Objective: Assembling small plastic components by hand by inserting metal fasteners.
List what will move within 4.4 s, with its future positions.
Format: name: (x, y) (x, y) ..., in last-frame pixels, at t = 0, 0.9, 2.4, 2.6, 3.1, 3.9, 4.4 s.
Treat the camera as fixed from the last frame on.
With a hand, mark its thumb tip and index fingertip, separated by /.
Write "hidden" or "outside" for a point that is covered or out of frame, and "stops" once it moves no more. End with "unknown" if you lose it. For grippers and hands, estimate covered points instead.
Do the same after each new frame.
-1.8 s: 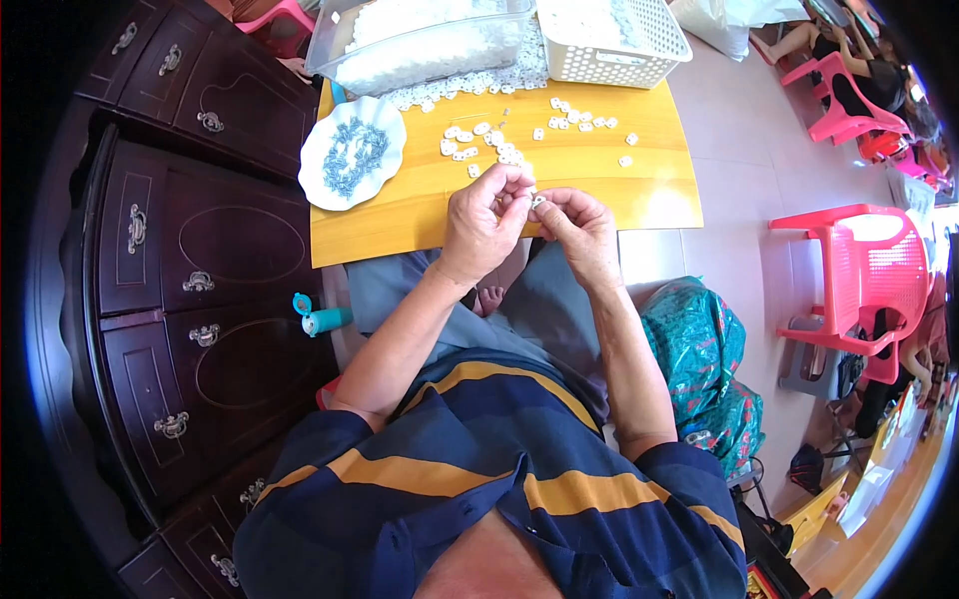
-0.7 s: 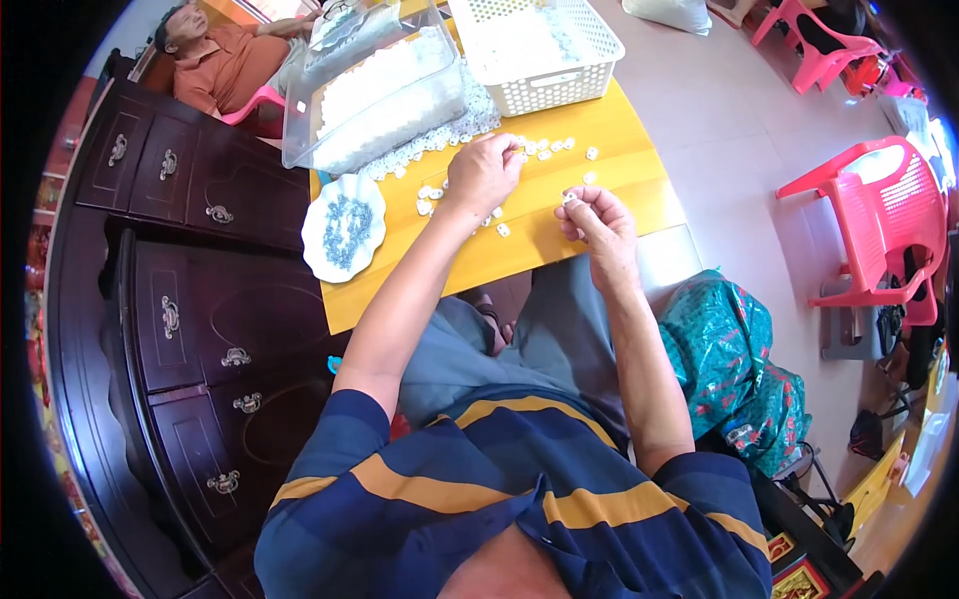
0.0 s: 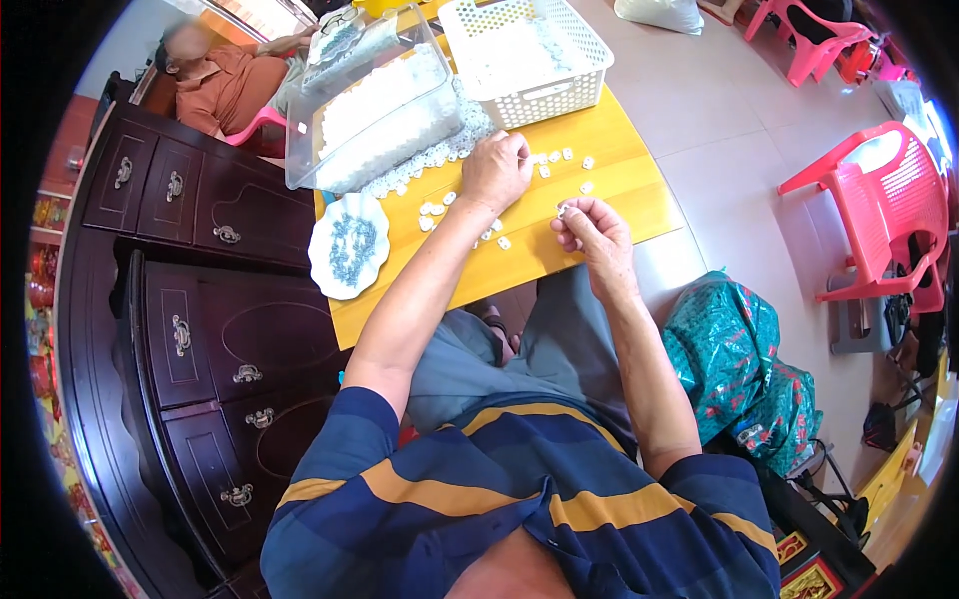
white plastic piece with metal insert: (563, 209) (557, 212) (542, 229) (541, 229) (533, 234) stops
small white plastic cap: hidden (504, 210) (525, 227) (524, 227) (528, 230) stops
left hand: (528, 158)/(521, 158) (504, 215)/(506, 208) (518, 229)/(522, 218) (517, 228)/(520, 218) (524, 232)/(528, 224) (535, 248)/(534, 225) (538, 243)/(537, 227)

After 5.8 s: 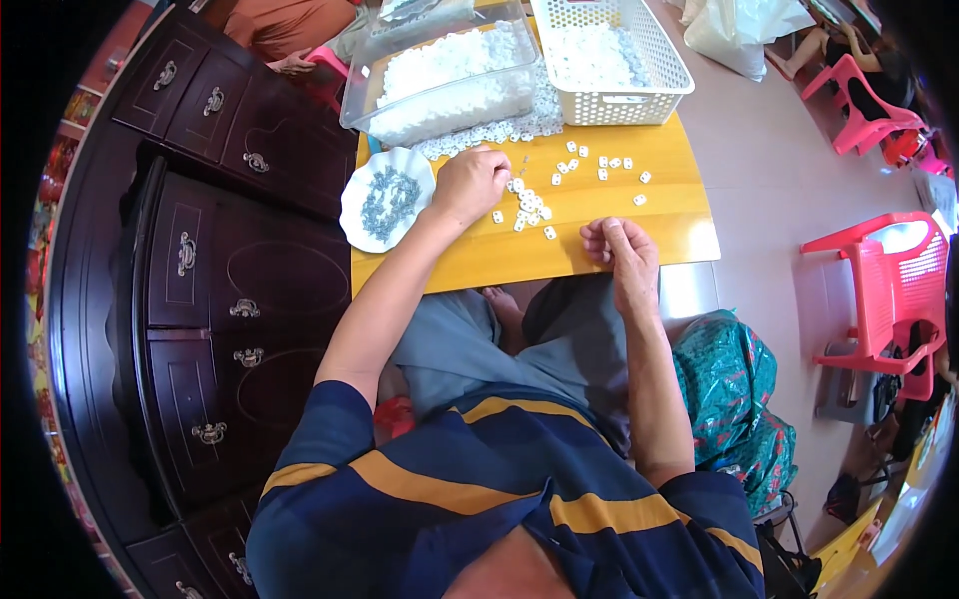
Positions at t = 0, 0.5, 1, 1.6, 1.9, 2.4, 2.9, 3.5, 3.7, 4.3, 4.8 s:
left hand: (506, 172)/(505, 172) (509, 170)/(507, 174) (509, 171)/(503, 173) (506, 192)/(512, 184) (512, 193)/(518, 184) (521, 214)/(526, 208) (529, 226)/(532, 222) (538, 227)/(535, 227) (539, 235)/(535, 234) (520, 271)/(522, 265) (523, 283)/(524, 276)

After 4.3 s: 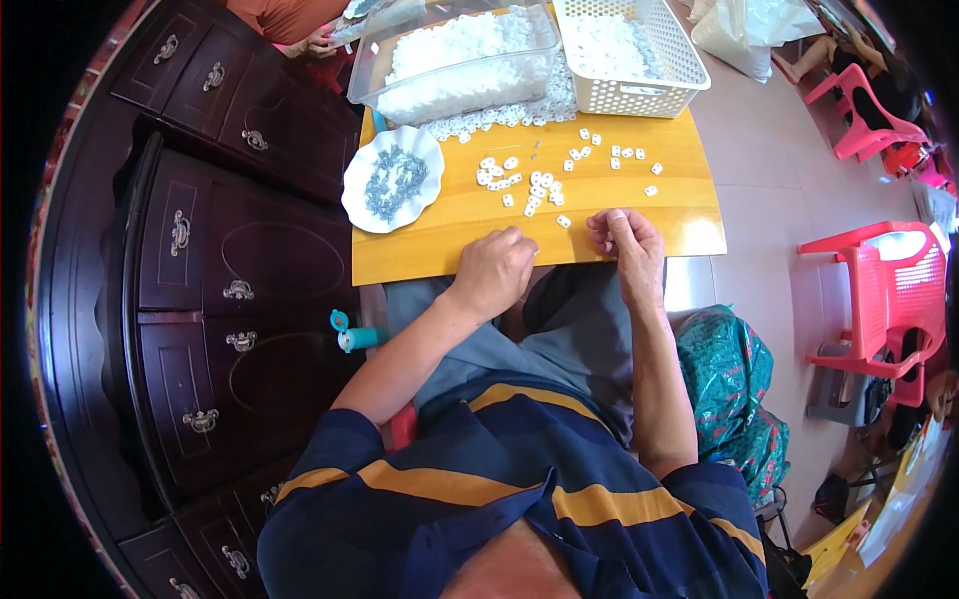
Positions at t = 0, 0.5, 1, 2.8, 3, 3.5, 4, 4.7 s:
white plastic piece with holes: hidden hidden (550, 238) (568, 251) (559, 243) stops
left hand: (530, 257)/(531, 251) (532, 269)/(533, 262) (539, 244)/(540, 242) (561, 254)/(564, 249) (550, 243)/(550, 241) (551, 238)/(551, 234) stops
right hand: (616, 211)/(598, 221) (615, 213)/(597, 221) (595, 221)/(580, 225) (571, 253)/(565, 254) (567, 245)/(561, 246) (572, 236)/(568, 229) (570, 236)/(565, 232) (566, 240)/(563, 236)

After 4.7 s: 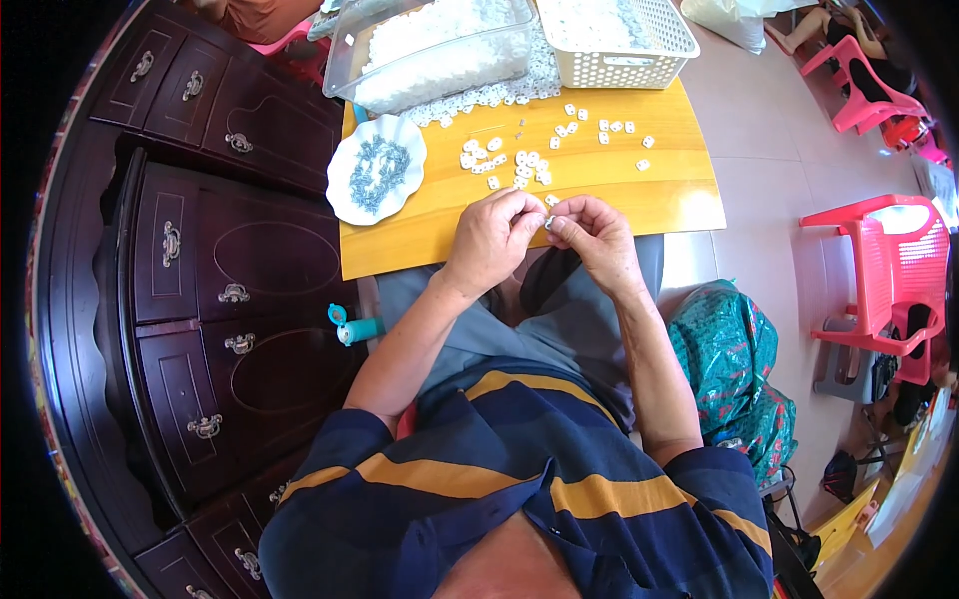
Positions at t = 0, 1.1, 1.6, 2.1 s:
white plastic piece with holes: (550, 222) (563, 207) stops
small white plastic cap: (494, 144) (494, 144) (511, 159) (529, 177)
left hand: (537, 215)/(536, 213) (480, 138)/(475, 132) (498, 136)/(494, 136) (523, 179)/(536, 171)
right hand: (555, 220)/(552, 216) (569, 209)/(567, 200) (574, 206)/(572, 198) (575, 203)/(573, 195)

